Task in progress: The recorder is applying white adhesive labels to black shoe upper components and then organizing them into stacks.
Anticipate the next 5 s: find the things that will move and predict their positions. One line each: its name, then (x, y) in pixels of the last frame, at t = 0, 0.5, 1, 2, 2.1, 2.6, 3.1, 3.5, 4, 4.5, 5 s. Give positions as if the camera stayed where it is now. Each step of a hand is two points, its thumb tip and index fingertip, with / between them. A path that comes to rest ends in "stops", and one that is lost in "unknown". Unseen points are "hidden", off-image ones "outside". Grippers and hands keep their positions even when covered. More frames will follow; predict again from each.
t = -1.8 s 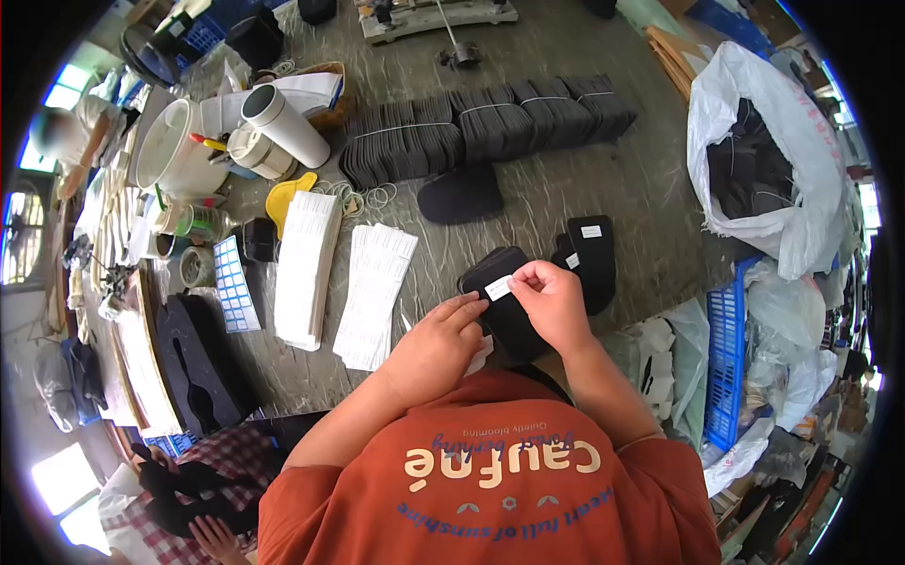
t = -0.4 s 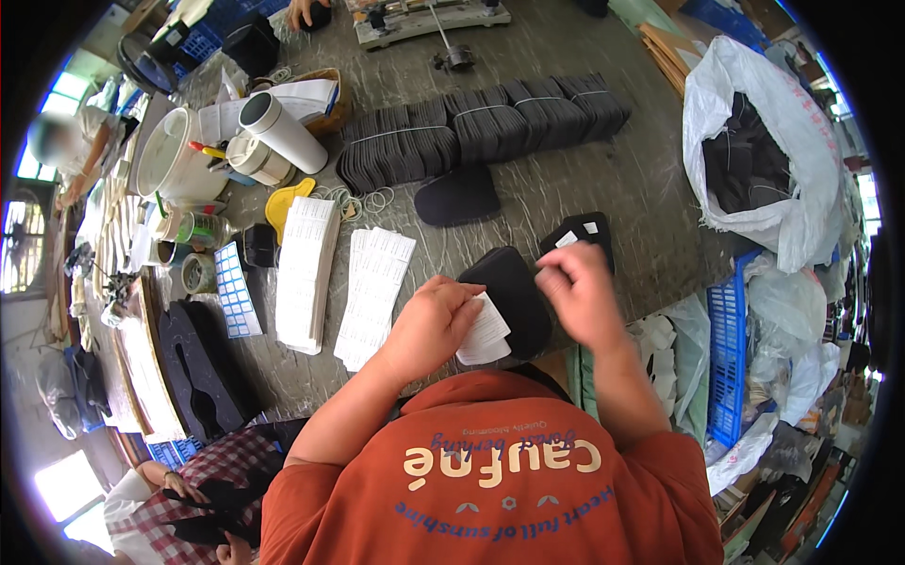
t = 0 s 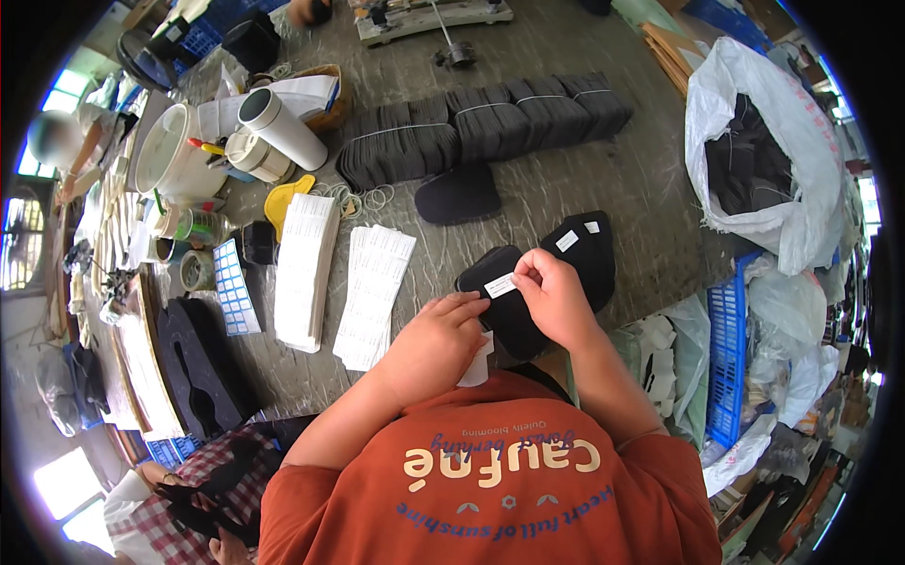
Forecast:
white label sheet: (478, 359) (479, 359) (493, 339) (480, 350) (482, 340) (479, 344) (481, 353) (487, 348) (478, 354) (482, 350) (457, 361)
black fabric shoe piece: (508, 302) (508, 302) (508, 302) (547, 291) (580, 266) (583, 261) (583, 261) (583, 261) (583, 261) hidden hidden
black fabric shoe piece: hidden hidden hidden (504, 297) (504, 297) (504, 297) (504, 297) (504, 297) (510, 300) (582, 266) (583, 262)
small white label: (501, 285) (497, 285) (496, 282) (553, 255) (573, 246) (574, 241) (574, 241) (574, 241) (574, 241) hidden hidden
small white label: hidden hidden hidden hidden hidden (506, 287) (492, 285) (492, 282) (494, 281) (575, 250) (576, 250)
small white label: hidden hidden hidden hidden hidden hidden hidden hidden hidden (496, 320) (512, 284)
left hand: (479, 339)/(472, 332) (481, 345)/(470, 337) (493, 338)/(481, 331) (472, 334)/(469, 333) (475, 323)/(473, 323) (474, 329)/(467, 325) (479, 344)/(471, 335) (484, 337)/(476, 331) (470, 339)/(467, 335) (480, 327)/(479, 323) (462, 326)/(435, 336)
right hand: (513, 278)/(518, 277) (509, 277)/(513, 278) (510, 277)/(517, 263) (572, 243)/(582, 242) (591, 234)/(600, 234) (516, 280)/(519, 281) (502, 276)/(504, 275) (503, 277)/(510, 269) (518, 264)/(528, 259) (590, 233)/(599, 232) (523, 280)/(531, 281)

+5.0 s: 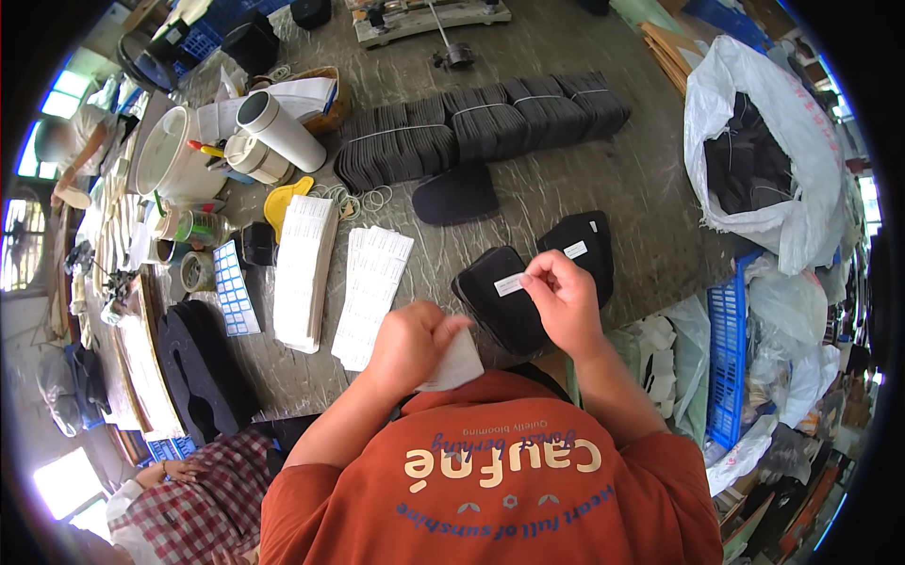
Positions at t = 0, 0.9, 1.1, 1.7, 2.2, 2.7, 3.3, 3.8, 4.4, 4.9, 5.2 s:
white label sheet: (454, 362) (415, 322) (416, 321) (472, 355) (474, 329) (460, 321) (458, 361) (461, 359) (457, 346) (482, 342) (481, 324)
black fabric shoe piece: (502, 299) (502, 299) (502, 299) (509, 297) (578, 259) (578, 259) (578, 259) (578, 259) (578, 259) hidden hidden
black fabric shoe piece: hidden hidden hidden hidden (490, 290) (490, 290) (490, 290) (490, 290) (490, 290) (580, 262) (580, 260)
small white label: (509, 284) (490, 282) (493, 279) (495, 276) (574, 237) (574, 237) (574, 237) (574, 237) (574, 237) hidden hidden
small white label: hidden hidden hidden hidden hidden hidden (499, 274) (493, 275) (492, 273) (580, 245) (574, 247)
left hand: (459, 326)/(433, 336) (486, 345)/(471, 330) (489, 341)/(476, 328) (479, 335)/(469, 325) (456, 274)/(447, 307) (456, 305)/(444, 305) (478, 343)/(467, 334) (481, 344)/(471, 333) (484, 332)/(476, 323) (481, 328)/(474, 322) (468, 301)/(458, 308)
right hand: (520, 280)/(528, 281) (499, 275)/(505, 276) (499, 275)/(508, 264) (508, 261)/(519, 252) (489, 319)/(500, 277) (490, 310)/(495, 302) (509, 268)/(510, 270) (503, 268)/(504, 269) (505, 268)/(520, 246) (596, 228)/(604, 223) (504, 312)/(510, 308)

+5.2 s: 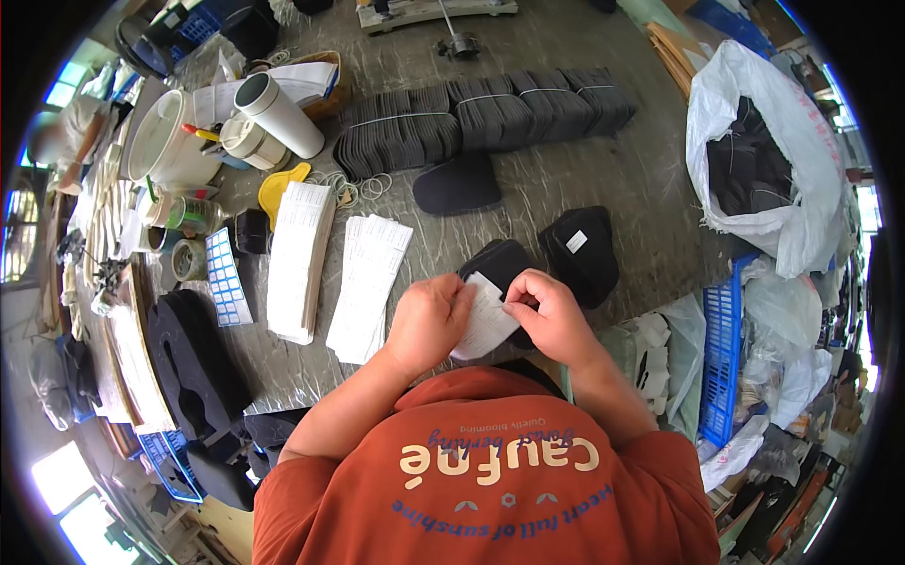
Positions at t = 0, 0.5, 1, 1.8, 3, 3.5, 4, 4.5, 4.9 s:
white label sheet: (482, 318) (479, 350) (482, 343) (487, 337) (483, 344) (480, 344) (484, 336) (466, 348) (470, 355)
black fabric shoe piece: (503, 275) (503, 275) (503, 275) (570, 255) (584, 257) hidden hidden hidden hidden
black fabric shoe piece: hidden hidden hidden (509, 293) (509, 293) (561, 274) (586, 244) (595, 247) (595, 247)
small white label: hidden (500, 279) (498, 277) (561, 247) (574, 243) hidden hidden hidden hidden
small white label: hidden hidden hidden hidden (498, 276) (556, 253) (587, 232) stops
small white label: hidden hidden hidden hidden hidden hidden (492, 298) (503, 286) (493, 275)
left hand: (469, 295)/(458, 301) (483, 339)/(475, 326) (491, 333)/(481, 323) (482, 312)/(479, 308) (489, 329)/(481, 322) (475, 327)/(473, 322) (479, 307)/(470, 306) (467, 307)/(444, 322) (486, 336)/(467, 329)
right hand: (505, 306)/(512, 302) (510, 271)/(512, 272) (509, 272)/(512, 269) (573, 240)/(581, 235) (509, 272)/(515, 267) (570, 241)/(584, 237) (574, 245)/(581, 221) (517, 282)/(525, 286) (503, 269)/(507, 268)

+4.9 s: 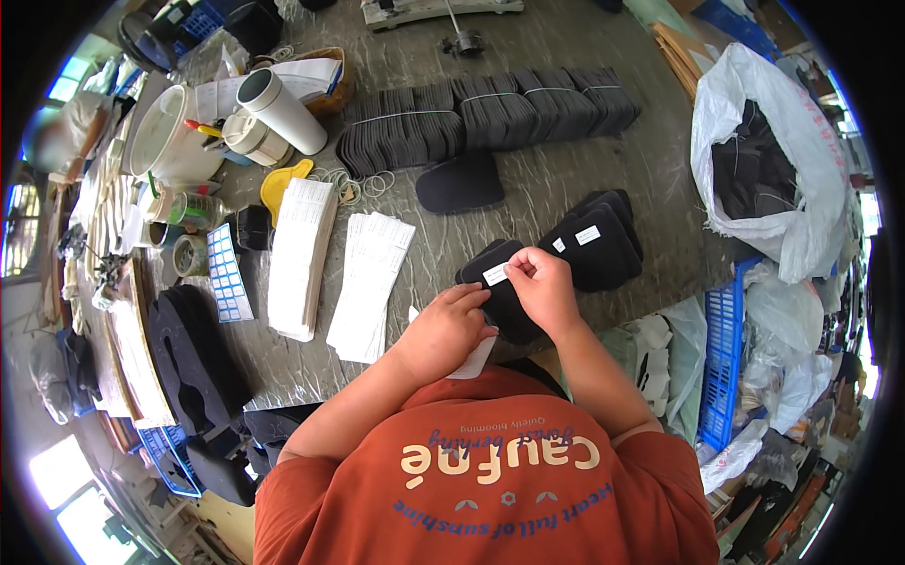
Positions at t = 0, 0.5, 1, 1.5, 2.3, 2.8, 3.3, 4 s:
white label sheet: (471, 355) (476, 350) (476, 353) (482, 297) (456, 347) (465, 355) (477, 345) (487, 344)
black fabric shoe piece: (502, 292) (502, 292) (532, 288) (595, 239) stops
small white label: (495, 274) (495, 271) (530, 259) (581, 236) stops
small white label: hidden hidden hidden hidden (516, 270) (496, 278) stops
left hand: (487, 336)/(468, 329) (498, 332)/(477, 322) (491, 324)/(475, 315) (484, 287)/(469, 246) (461, 312)/(449, 308) (476, 332)/(469, 323) (481, 330)/(475, 319) (486, 329)/(476, 321)
right hand: (505, 268)/(509, 268) (504, 269)/(510, 261) (543, 249)/(556, 246) (492, 310)/(497, 296) (522, 271)/(528, 271) (507, 274)/(507, 276) (508, 272)/(518, 254) (509, 278)/(519, 272)

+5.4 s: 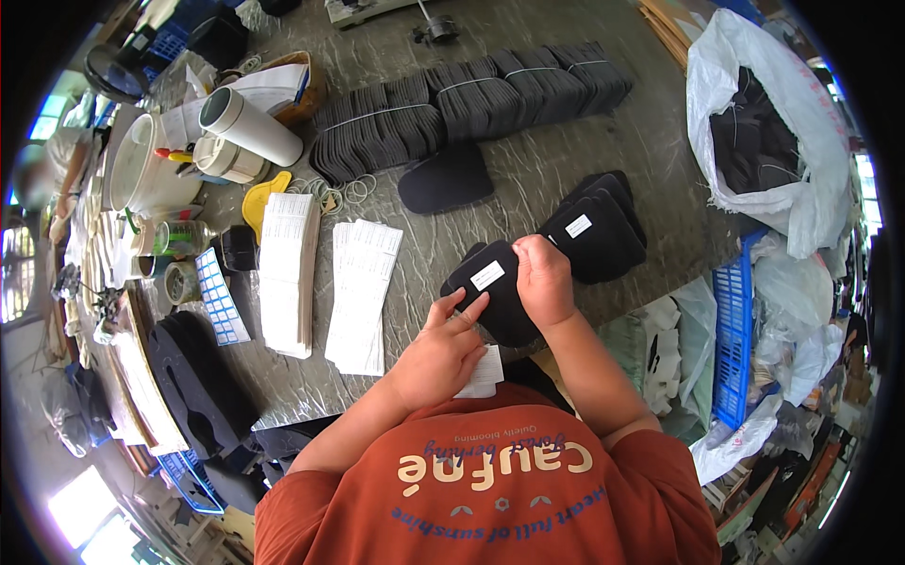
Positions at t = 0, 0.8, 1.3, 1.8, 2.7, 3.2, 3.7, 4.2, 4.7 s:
white label sheet: (481, 371) (472, 361) (474, 352) (462, 371) (475, 365) (480, 356) (483, 355) (469, 362) (473, 367)
black fabric shoe piece: (496, 294) (498, 301) (554, 269) (575, 239) (575, 239) (575, 239) (575, 239) hidden hidden
black fabric shoe piece: hidden hidden (489, 296) (485, 301) (490, 302) (490, 302) (490, 302) (569, 244) (579, 241)
small white label: (486, 275) (487, 280) (558, 243) (571, 217) (571, 217) (571, 217) (571, 217) hidden hidden
small white label: hidden hidden hidden hidden (478, 291) (475, 289) (476, 286) (571, 221) (571, 223)
left hand: (478, 354)/(471, 349) (459, 337)/(457, 338) (464, 333)/(460, 330) (460, 343)/(457, 341) (475, 351)/(464, 348) (478, 350)/(468, 342) (483, 342)/(473, 335) (462, 329)/(460, 328) (473, 345)/(461, 344)
right hand: (512, 249)/(517, 249) (497, 258)/(510, 254) (575, 231)/(586, 233) (494, 296)/(492, 258) (486, 279)/(488, 281) (486, 279)/(489, 283) (491, 271)/(501, 252) (574, 226)/(580, 219) (490, 269)/(494, 267)

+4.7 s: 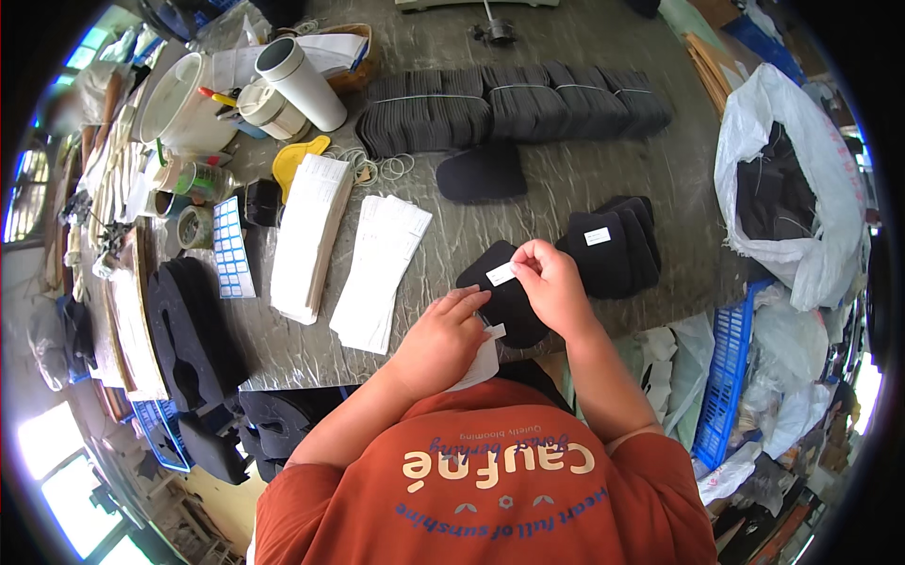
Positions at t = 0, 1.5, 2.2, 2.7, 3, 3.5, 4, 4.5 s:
white label sheet: (479, 359) (484, 354) (479, 356) (482, 356) (481, 353) (484, 353) (483, 311) (460, 337)
black fabric shoe piece: (505, 294) (594, 253) (601, 253) (601, 253) (601, 253) hidden hidden hidden
black fabric shoe piece: hidden (507, 296) (507, 296) (507, 296) (507, 296) (585, 258) (597, 253) (597, 253)
small white label: (502, 273) (597, 232) (598, 231) (598, 231) (598, 231) hidden hidden hidden
small white label: hidden (499, 313) (496, 284) (495, 280) (497, 277) (585, 242) (590, 236) (590, 236)
left hand: (482, 337)/(471, 334) (482, 326)/(477, 322) (485, 344)/(469, 335) (493, 342)/(477, 331) (497, 336)/(483, 326) (486, 319)/(473, 322) (476, 309)/(468, 290) (449, 308)/(439, 306)
right hand: (512, 266)/(516, 266) (617, 225)/(624, 221) (505, 275)/(509, 275) (503, 274)/(507, 270) (515, 264)/(527, 243) (600, 237)/(615, 231) (493, 318)/(495, 304) (514, 286)/(520, 286)

